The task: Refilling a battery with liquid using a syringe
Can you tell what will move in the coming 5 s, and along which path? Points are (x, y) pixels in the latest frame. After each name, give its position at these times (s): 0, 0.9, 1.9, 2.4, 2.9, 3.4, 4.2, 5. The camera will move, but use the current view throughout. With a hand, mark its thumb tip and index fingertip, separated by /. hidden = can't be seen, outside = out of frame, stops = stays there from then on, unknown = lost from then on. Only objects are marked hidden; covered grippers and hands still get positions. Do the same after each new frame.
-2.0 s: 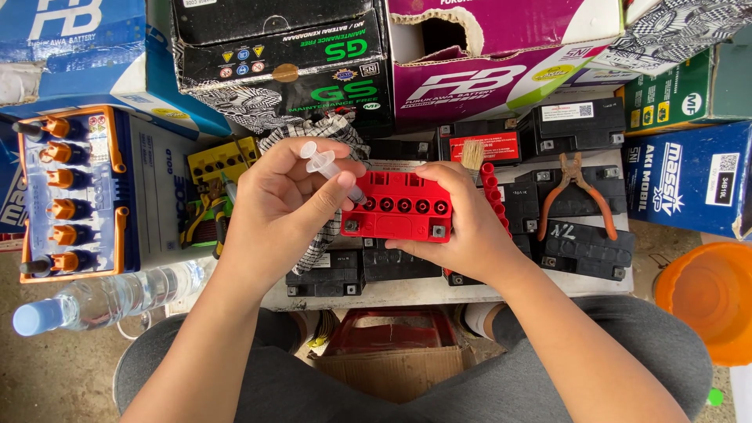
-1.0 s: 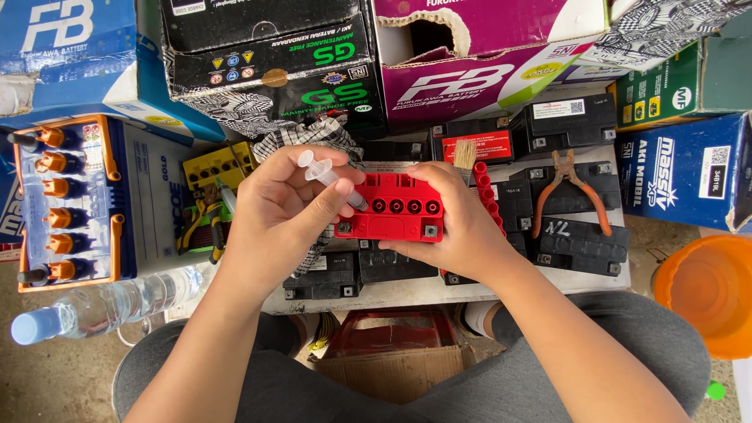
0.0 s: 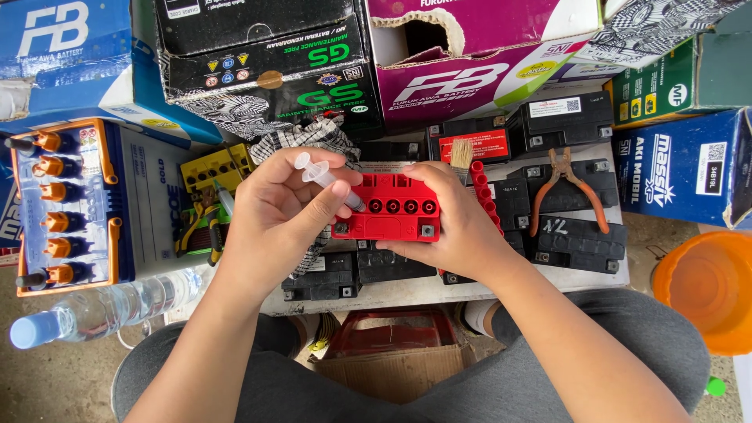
clear plastic syringe: (330, 183) (334, 184) (340, 187) (343, 187) (346, 187) (344, 186) (348, 188) (389, 247)
left hand: (343, 189)/(341, 168) (341, 184)/(341, 168) (347, 188)/(346, 176) (349, 191)/(350, 175) (349, 192)/(348, 176) (348, 189)/(346, 174) (349, 197)/(336, 176) (403, 264)/(379, 248)
right hand: (384, 252)/(404, 171) (384, 251)/(406, 171) (385, 252)/(406, 170) (385, 252)/(406, 170) (385, 252)/(406, 171) (385, 252)/(407, 171) (385, 256)/(407, 169) (414, 246)/(418, 218)

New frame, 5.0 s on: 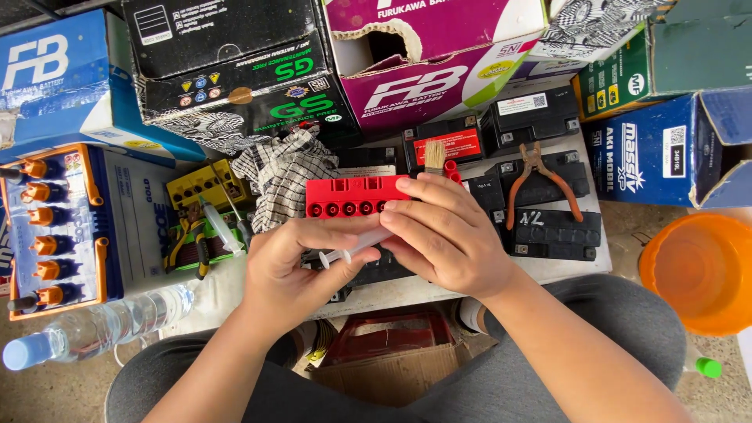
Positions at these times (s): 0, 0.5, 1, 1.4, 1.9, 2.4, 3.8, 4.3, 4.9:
clear plastic syringe: (358, 244) (436, 237) (600, 305) outside outside (732, 298) (711, 277) stops
left hand: (372, 259)/(346, 245) (416, 265)/(411, 248) (563, 324)/(578, 323) (745, 370)/(731, 368) (721, 317)/outside (696, 296)/(725, 273) (723, 277)/(706, 261) (716, 287)/(706, 260) (721, 283)/(700, 258)
right hand: (384, 242)/(384, 215) (465, 218)/(462, 213) (638, 291)/(641, 294) (724, 345)/(714, 329) (741, 322)/(749, 324) (723, 306)/(723, 301) (695, 292)/(686, 290) (698, 287)/(696, 276) (698, 278)/(698, 276)

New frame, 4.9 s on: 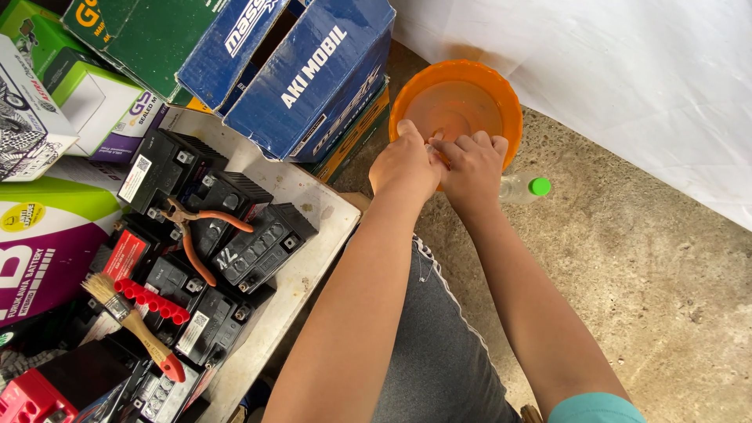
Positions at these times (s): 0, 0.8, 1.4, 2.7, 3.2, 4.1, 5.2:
clear plastic syringe: (435, 146) (432, 158) (418, 187) outside outside outside outside
small red-topped battery: (41, 394) (41, 394) (41, 394) (41, 394) (53, 405) (58, 403) (61, 401)
left hand: (431, 153)/(410, 142) (423, 180)/(412, 160) (380, 232)/(370, 190) outside outside outside outside
right hand: (435, 150)/(434, 148) (436, 159)/(433, 152) (413, 190)/(422, 162) outside outside outside outside

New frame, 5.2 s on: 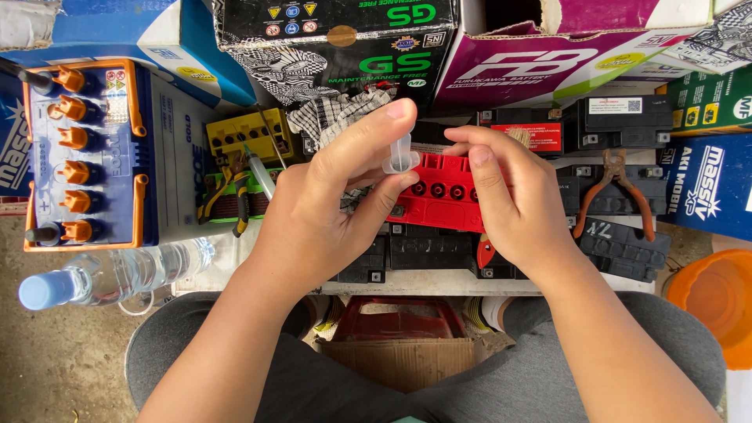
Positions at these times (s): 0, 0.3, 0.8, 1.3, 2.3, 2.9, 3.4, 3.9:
clear plastic syringe: (399, 155) (401, 159) (402, 159) (409, 172) (405, 177) stops
left hand: (405, 179)/(395, 117) (404, 181)/(401, 124) (401, 185)/(408, 124) (405, 188)/(426, 134) (406, 181)/(424, 141) (408, 179)/(424, 142) (410, 181)/(425, 147) (409, 184)/(418, 143)

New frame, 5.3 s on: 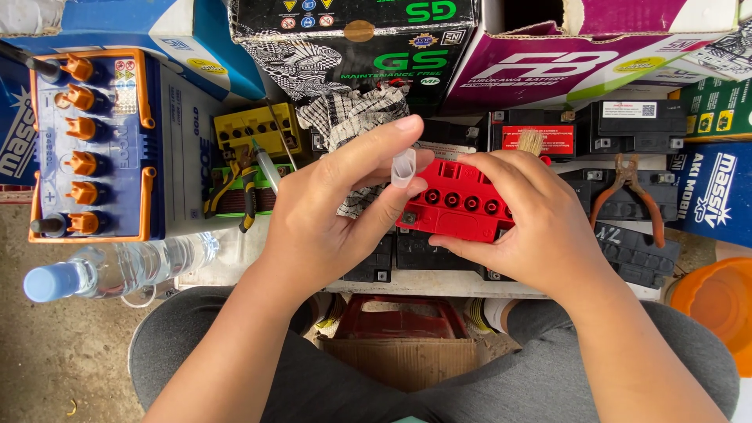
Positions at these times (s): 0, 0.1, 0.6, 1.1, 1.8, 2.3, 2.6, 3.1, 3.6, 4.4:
clear plastic syringe: (404, 168) (406, 169) (419, 178) (424, 165) (425, 169) (425, 168) (425, 170) (414, 151) (451, 168) (454, 166)
left hand: (413, 185)/(404, 132) (414, 183)/(411, 135) (421, 184)/(439, 145) (426, 190)/(430, 130) (420, 187)/(415, 168) (418, 188)/(426, 161) (416, 192)/(439, 163) (425, 181)/(435, 137) (441, 195)/(452, 162) (445, 188)/(460, 140)
right hand: (431, 246)/(459, 157) (433, 245)/(458, 156) (434, 240)/(458, 152) (450, 227)/(475, 120) (417, 160)/(397, 148) (421, 150)/(399, 139) (425, 158)/(407, 136) (474, 155)/(464, 117) (491, 164)/(514, 88) (531, 135)/(477, 135)

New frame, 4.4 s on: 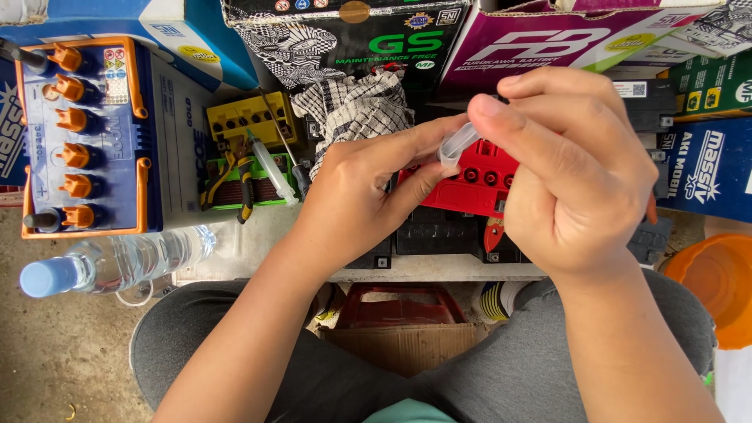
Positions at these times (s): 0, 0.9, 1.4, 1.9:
clear plastic syringe: (456, 145) (445, 155) stops
right hand: (533, 108)/(481, 109) (498, 127)/(449, 132) (495, 132)/(445, 138) (519, 139)/(471, 103)

